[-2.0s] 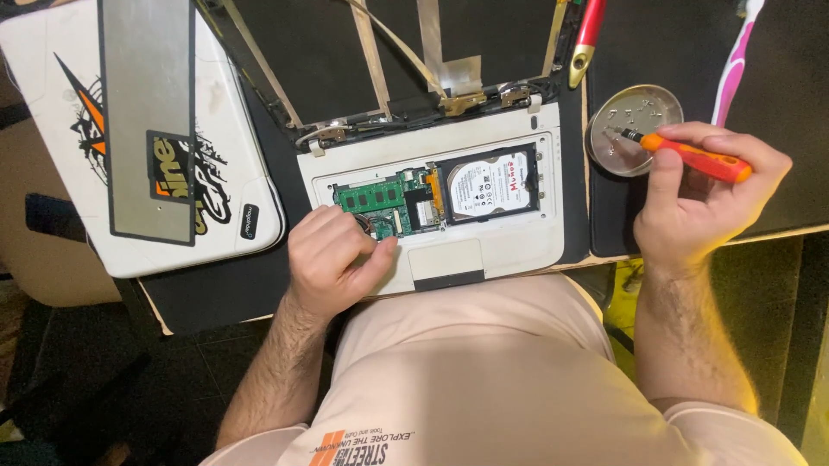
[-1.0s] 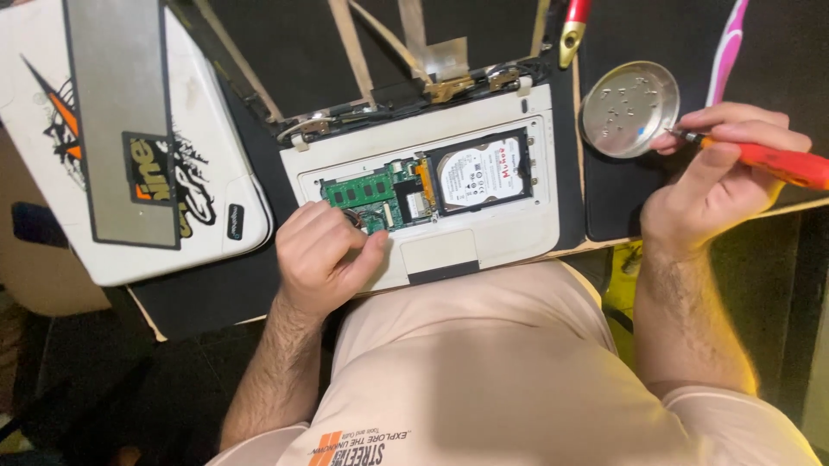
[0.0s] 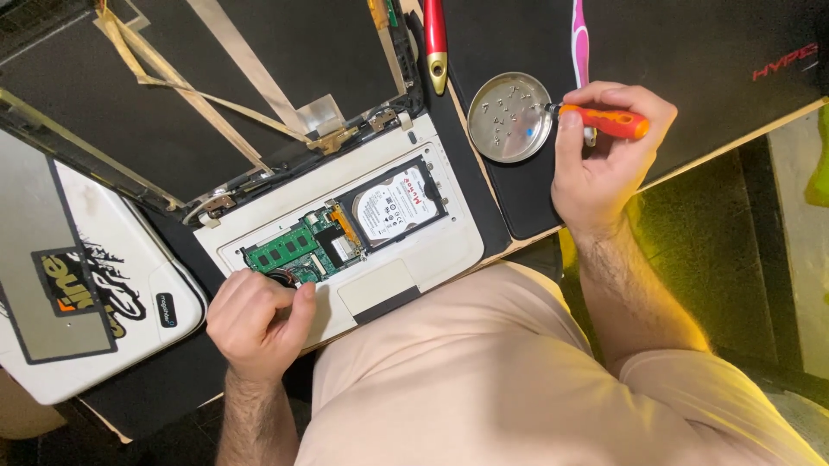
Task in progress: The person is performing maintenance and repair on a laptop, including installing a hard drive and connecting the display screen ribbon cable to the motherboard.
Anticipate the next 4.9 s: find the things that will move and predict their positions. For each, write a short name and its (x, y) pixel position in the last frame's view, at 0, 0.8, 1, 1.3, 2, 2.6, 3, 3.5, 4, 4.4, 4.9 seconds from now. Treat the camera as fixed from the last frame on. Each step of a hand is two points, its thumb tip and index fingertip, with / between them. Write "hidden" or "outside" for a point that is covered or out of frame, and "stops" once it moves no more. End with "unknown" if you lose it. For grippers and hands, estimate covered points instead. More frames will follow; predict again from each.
orange-red screwdriver: (598, 120) (572, 131) (549, 119) (551, 123) (611, 129) (604, 120) (596, 121) (616, 120) (453, 215) (367, 259) (362, 266)
tiny silver screw: hidden hidden hidden hidden hidden hidden hidden hidden (375, 250) (306, 300) (315, 297)
left hand: (310, 282)/(290, 315) (307, 280)/(290, 314) (305, 281)/(292, 312) (304, 280)/(292, 313) (309, 281)/(294, 313) (310, 280)/(291, 313) (310, 280)/(291, 313) (309, 280)/(293, 314) (267, 329)/(277, 333) (324, 295)/(304, 287) (322, 290)/(315, 290)
right hand: (575, 111)/(610, 100) (490, 167)/(563, 131) (488, 159)/(528, 90) (499, 166)/(536, 109) (598, 121)/(612, 108) (578, 118)/(630, 90) (574, 117)/(622, 88) (595, 113)/(651, 86) (434, 230)/(470, 175) (357, 274)/(364, 229) (351, 280)/(360, 240)

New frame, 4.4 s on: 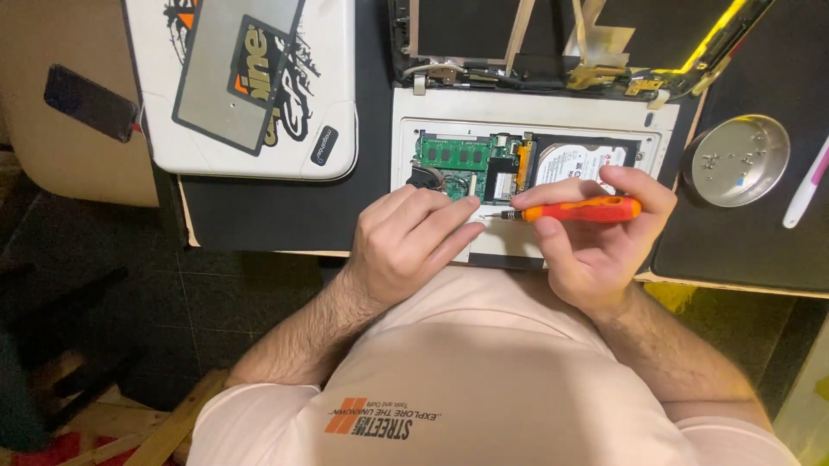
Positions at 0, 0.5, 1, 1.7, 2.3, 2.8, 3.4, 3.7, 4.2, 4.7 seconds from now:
orange-red screwdriver: (574, 211) (565, 215) (561, 218) (568, 210) (443, 94) (437, 99) (412, 134) (407, 136) hidden hidden
tiny silver screw: (481, 216) (481, 219) (479, 220) (480, 217) (394, 133) (392, 133) hidden hidden hidden hidden
left hand: (481, 221)/(473, 204) (479, 216)/(475, 213) (477, 217)/(472, 216) (472, 227)/(452, 207) (436, 188)/(402, 148) (443, 188)/(400, 147) (442, 188)/(400, 147) (430, 186)/(397, 145) stops
right hand: (543, 220)/(603, 181) (533, 222)/(590, 189) (529, 225)/(585, 193) (537, 220)/(596, 181) (439, 114)/(448, 51) (438, 118)/(438, 63) (431, 134)/(399, 113) (398, 134)/(448, 133) (430, 133)/(424, 128) (450, 127)/(443, 146)

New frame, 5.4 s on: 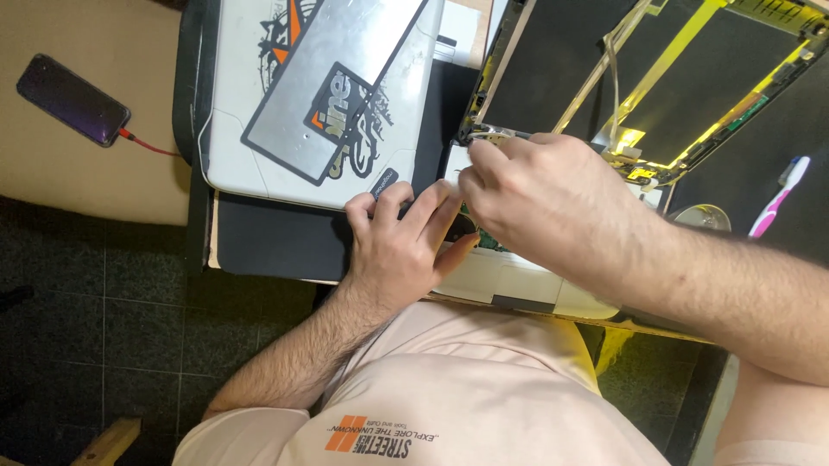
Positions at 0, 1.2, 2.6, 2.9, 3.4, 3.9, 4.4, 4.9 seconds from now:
orange-red screwdriver: hidden hidden (530, 191) (762, 267) (757, 287) (786, 262) (798, 268) (799, 269)
left hand: (477, 227)/(458, 188) (477, 227)/(454, 195) (452, 216)/(459, 199) (458, 218)/(463, 215) (485, 240)/(454, 259) (612, 270)/(593, 269) (624, 289)/(619, 251) (629, 287)/(621, 254)
right hand: (497, 187)/(504, 198) (498, 186)/(493, 184) (543, 191)/(565, 196) (745, 257)/(746, 254) (773, 288)/(754, 276) (759, 247)/outside (780, 254)/outside (778, 258)/outside

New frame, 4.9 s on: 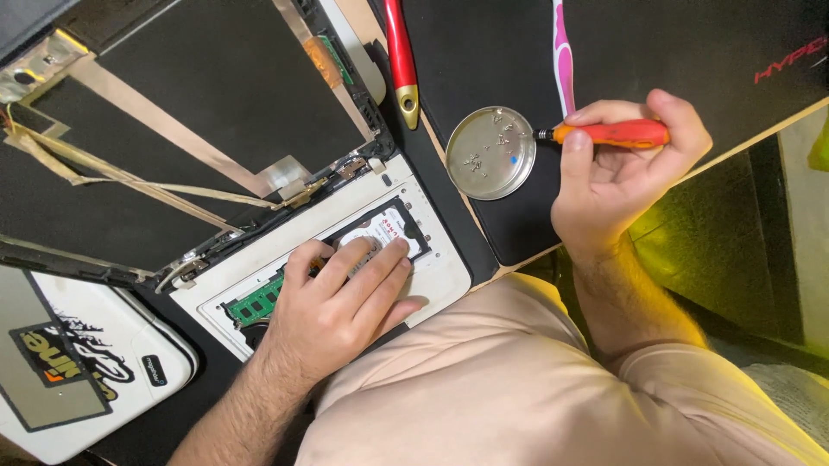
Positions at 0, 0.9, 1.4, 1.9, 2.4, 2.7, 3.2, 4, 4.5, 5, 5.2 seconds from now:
orange-red screwdriver: (605, 133) (584, 133) (569, 132) (602, 144) (609, 133) (610, 122) (613, 156) (583, 152) (561, 160) (608, 148) (549, 173)
tiny silver screw: hidden hidden hidden hidden hidden hidden hidden hidden (494, 145) (513, 174) (463, 215)
left hand: (428, 297)/(404, 264) (425, 294)/(406, 268) (428, 293)/(406, 273) (422, 292)/(400, 274) (414, 286)/(398, 279) (414, 284)/(397, 278) (412, 283)/(396, 277) (410, 282)/(395, 278) (408, 280)/(396, 277) (409, 289)/(392, 281) (384, 304)/(372, 308)
right hand: (583, 128)/(650, 100) (559, 130)/(615, 118) (545, 127)/(598, 116) (581, 143)/(642, 122) (592, 131)/(653, 99) (593, 120)/(654, 86) (594, 161)/(639, 141) (561, 153)/(595, 132) (537, 157)/(572, 145) (605, 136)/(626, 126) (554, 170)/(561, 149)

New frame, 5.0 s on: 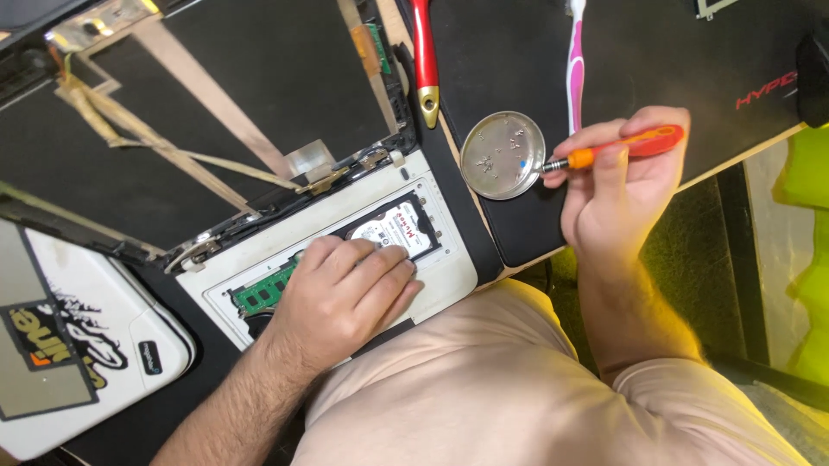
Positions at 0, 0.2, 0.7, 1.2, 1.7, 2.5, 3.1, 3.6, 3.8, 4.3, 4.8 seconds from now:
orange-red screwdriver: (615, 150) (563, 168) (475, 219) (474, 245) (525, 251) (508, 243) (504, 245) (447, 257) (458, 259) hidden hidden
tiny silver screw: (525, 172) (478, 207) (393, 268) (389, 272) (445, 259) (450, 249) (448, 249) hidden hidden hidden hidden
left hand: (423, 277)/(407, 269) (405, 285)/(391, 289) (402, 277)/(381, 267) (388, 264)/(383, 265) (431, 281)/(403, 276) (438, 296)/(425, 268) (439, 293)/(427, 268) (434, 299)/(421, 270) (422, 274)/(412, 277) (426, 280)/(407, 286) (429, 282)/(412, 281)
right hand: (615, 137)/(630, 132) (571, 163)/(572, 149) (461, 228)/(490, 193) (439, 262)/(493, 220) (502, 270)/(546, 225) (482, 257)/(516, 214) (472, 251)/(508, 220) (454, 254)/(457, 254) (476, 260)/(478, 258) (455, 262)/(491, 272) (498, 252)/(486, 271)

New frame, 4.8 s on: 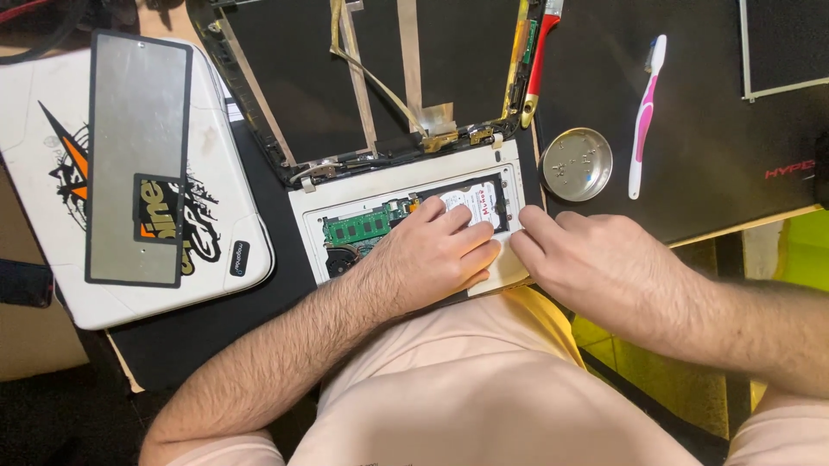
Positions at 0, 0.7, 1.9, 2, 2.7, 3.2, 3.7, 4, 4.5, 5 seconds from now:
orange-red screwdriver: hidden hidden hidden hidden hidden (527, 237) (575, 244) (563, 241) (554, 242) (554, 237)
left hand: (496, 254)/(482, 249) (490, 240)/(477, 252) (482, 236)/(476, 251) (485, 239)/(476, 251) (495, 249)/(481, 249) (498, 247)/(478, 243) (321, 266)/(315, 287) (331, 284)/(331, 287) (334, 282)/(316, 245) (278, 257)/(268, 257)
right hand: (560, 242)/(548, 255) (553, 238)/(553, 252) (553, 237)/(548, 255) (555, 242)/(551, 254) (555, 244)/(543, 256) (557, 251)/(559, 247) (560, 248)/(570, 239) (574, 244)/(566, 231) (555, 244)/(559, 226) (540, 234)/(559, 224)

